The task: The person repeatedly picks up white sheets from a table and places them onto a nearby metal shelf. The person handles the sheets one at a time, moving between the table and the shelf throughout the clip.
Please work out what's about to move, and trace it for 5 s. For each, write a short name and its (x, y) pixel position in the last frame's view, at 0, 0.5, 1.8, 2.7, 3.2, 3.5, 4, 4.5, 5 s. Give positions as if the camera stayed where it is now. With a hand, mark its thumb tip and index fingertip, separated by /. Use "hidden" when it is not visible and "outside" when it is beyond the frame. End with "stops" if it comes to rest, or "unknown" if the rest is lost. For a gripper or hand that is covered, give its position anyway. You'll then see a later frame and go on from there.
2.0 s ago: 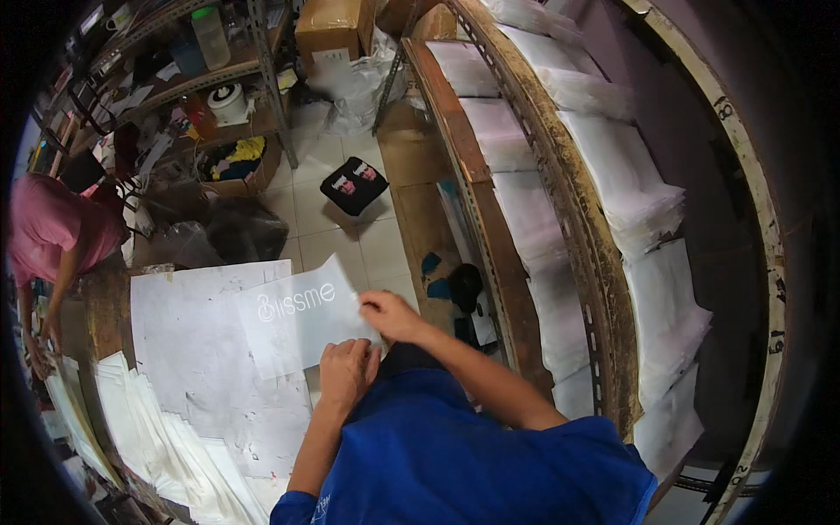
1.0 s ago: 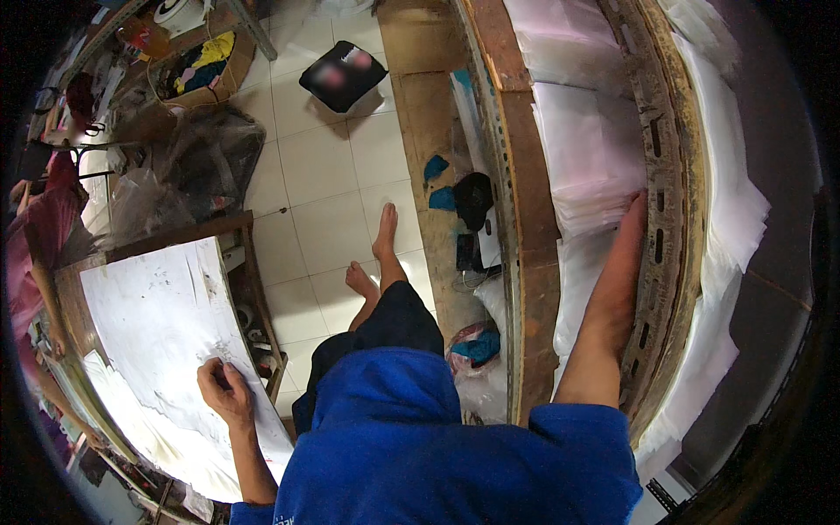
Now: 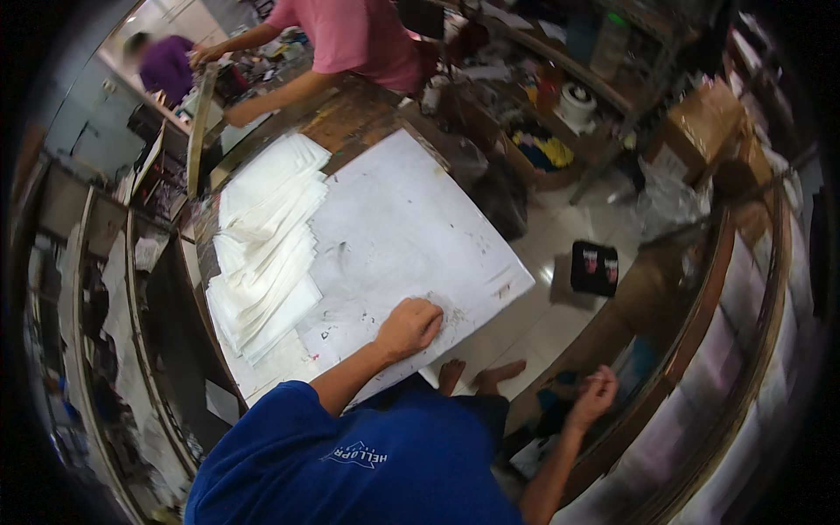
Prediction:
translucent white printed sheet: hidden hidden (341, 219) (436, 312) (512, 365) (632, 399) (661, 434) (661, 433) (670, 430)
left hand: (438, 321)/(438, 315) (450, 317)/(439, 318) (373, 254)/(374, 252) (472, 388)/(473, 374) (424, 337)/(424, 331) (401, 311)/(401, 308) stops
right hand: (601, 374)/(600, 368) (505, 355)/(505, 349) (505, 366)/(507, 357) (479, 379)/(482, 364) (558, 392)/(566, 388) (648, 437)/(651, 437) (642, 467)/(642, 472) (640, 466)/(640, 470) (636, 445)/(635, 445)

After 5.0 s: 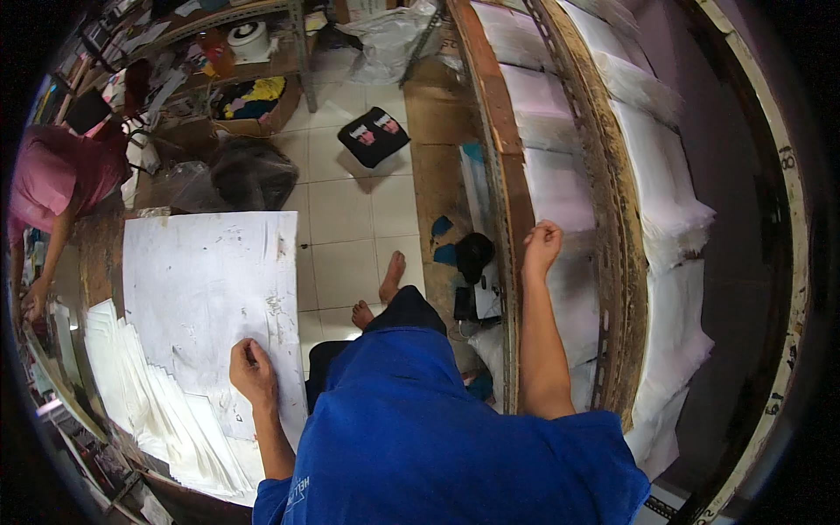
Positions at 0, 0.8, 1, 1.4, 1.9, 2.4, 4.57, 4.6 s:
translucent white printed sheet: hidden hidden hidden hidden hidden (132, 364) (273, 393) (272, 394)
left hand: (252, 343)/(251, 340) (264, 335)/(261, 337) (261, 336)/(259, 337) (261, 337)/(260, 337) (262, 334)/(260, 333) (191, 355)/(178, 354) (343, 417)/(338, 423) (346, 418)/(340, 424)
right hand: (542, 223)/(542, 223) (387, 283)/(387, 282) (400, 280)/(400, 278) (404, 297)/(406, 295) (421, 284)/(424, 284) (436, 296)/(439, 290) (363, 428)/(344, 398) (362, 429)/(342, 400)

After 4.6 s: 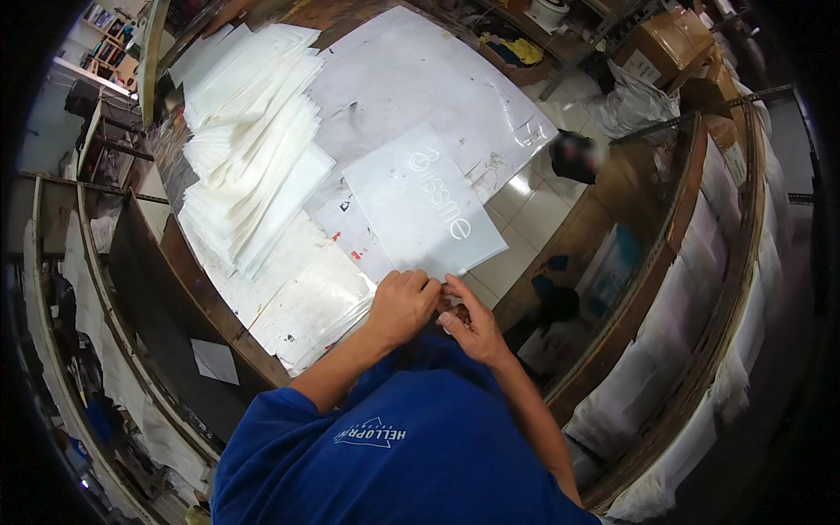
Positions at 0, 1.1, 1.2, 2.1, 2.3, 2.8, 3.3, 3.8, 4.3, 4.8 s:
translucent white printed sheet: (424, 207) (441, 221) (459, 230) (640, 388) (627, 402) (623, 401) (628, 390) stops
left hand: (435, 296)/(428, 295) (427, 293)/(425, 291) (388, 269)/(391, 267) (325, 234)/(321, 233) (324, 230)/(320, 229) (333, 234)/(327, 233) (336, 236)/(329, 238) (350, 242)/(346, 244) (360, 246)/(360, 248) (353, 216)/(350, 200)
right hand: (443, 317)/(450, 279) (458, 293)/(459, 284) (481, 296)/(481, 288) (628, 446)/(623, 449) (621, 452)/(617, 452) (621, 446)/(616, 446) (617, 432)/(621, 433) (515, 344)/(517, 338) (446, 330)/(450, 325) (441, 316)/(447, 308)

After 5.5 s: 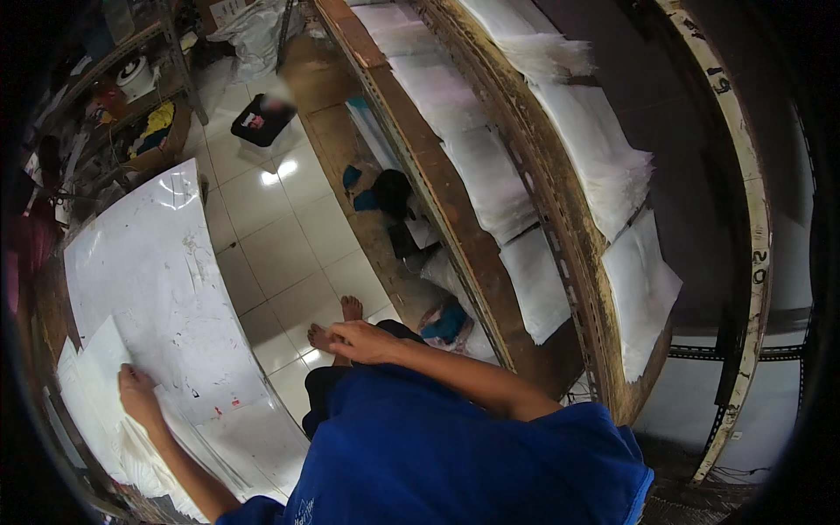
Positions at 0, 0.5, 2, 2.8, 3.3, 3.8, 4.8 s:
translucent white printed sheet: (102, 371) (244, 317) (484, 180) (492, 185) stops
translucent white printed sheet: hidden hidden hidden hidden (75, 420) (106, 359) (200, 376)
left hand: (134, 368)/(130, 369) (316, 351)/(311, 341) (214, 339)/(208, 332) (214, 341)/(213, 337) (217, 391)/(211, 386) (144, 359)/(138, 362) (296, 376)/(287, 377)
right hand: (333, 347)/(329, 335) (313, 344)/(303, 324) (516, 209)/(513, 212) (345, 329)/(343, 324) (335, 310)/(334, 305) (353, 326)/(353, 320) (297, 369)/(278, 347)

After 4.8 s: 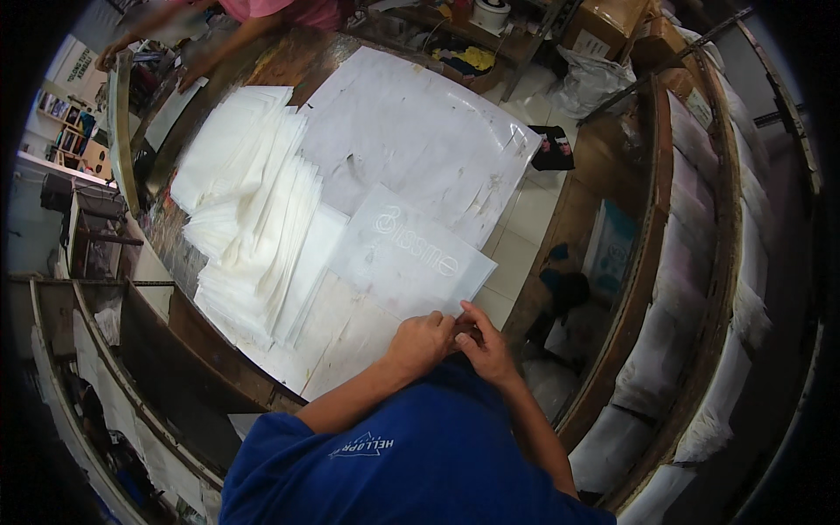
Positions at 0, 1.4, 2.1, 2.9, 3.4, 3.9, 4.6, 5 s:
translucent white printed sheet: (409, 259) (610, 450) (604, 451) stops
translucent white printed sheet: hidden hidden hidden hidden hidden (238, 127) (269, 127) (458, 232)
left hand: (452, 336)/(446, 329) (350, 269)/(343, 259) (360, 275)/(352, 271) (373, 284)/(371, 287) (392, 295)/(391, 290) (316, 177)/(305, 164) (294, 153)/(287, 150) (443, 269)/(445, 263)
right hand: (462, 334)/(464, 306) (618, 485)/(614, 486) (616, 482)/(615, 488) (584, 453)/(584, 453) (485, 373)/(496, 378) (501, 380)/(509, 385) (490, 384)/(495, 394) (487, 373)/(496, 362)

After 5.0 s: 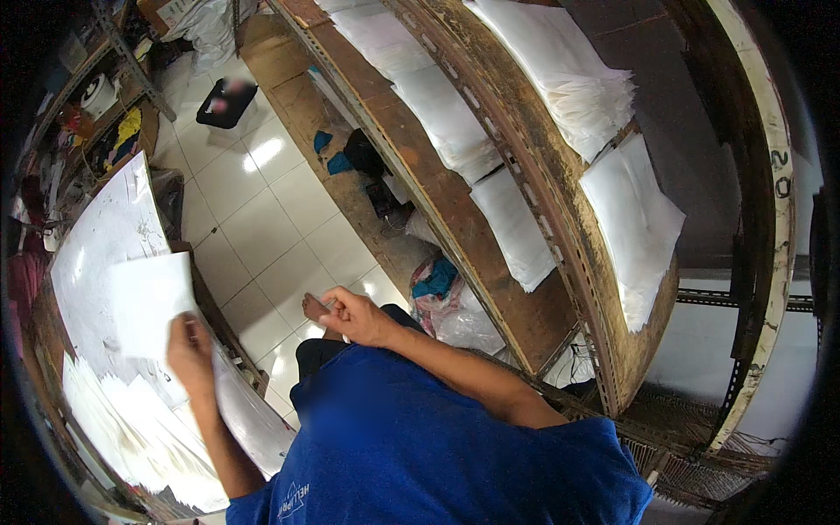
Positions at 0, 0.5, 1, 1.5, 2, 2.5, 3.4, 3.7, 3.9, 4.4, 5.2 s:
translucent white printed sheet: (154, 304) (389, 306) (506, 229) (501, 231) (503, 228) (520, 234) stops
left hand: (193, 323)/(190, 317) (380, 344)/(370, 342) (354, 357)/(348, 354) (362, 346)/(354, 344) (359, 350)/(352, 347) (338, 377)/(331, 375) (329, 391)/(322, 389) (306, 417)/(299, 416) (267, 438)/(258, 434) (156, 465)/(146, 461) (118, 357)/(113, 352)
right hand: (325, 321)/(325, 302) (380, 322)/(378, 318) (540, 232)/(540, 232) (544, 241)/(542, 243) (523, 227)/(524, 224) (471, 209)/(474, 200) (385, 355)/(384, 347) (409, 323)/(411, 316) (395, 303)/(396, 300) (361, 366)/(366, 361) (363, 378)/(366, 374)

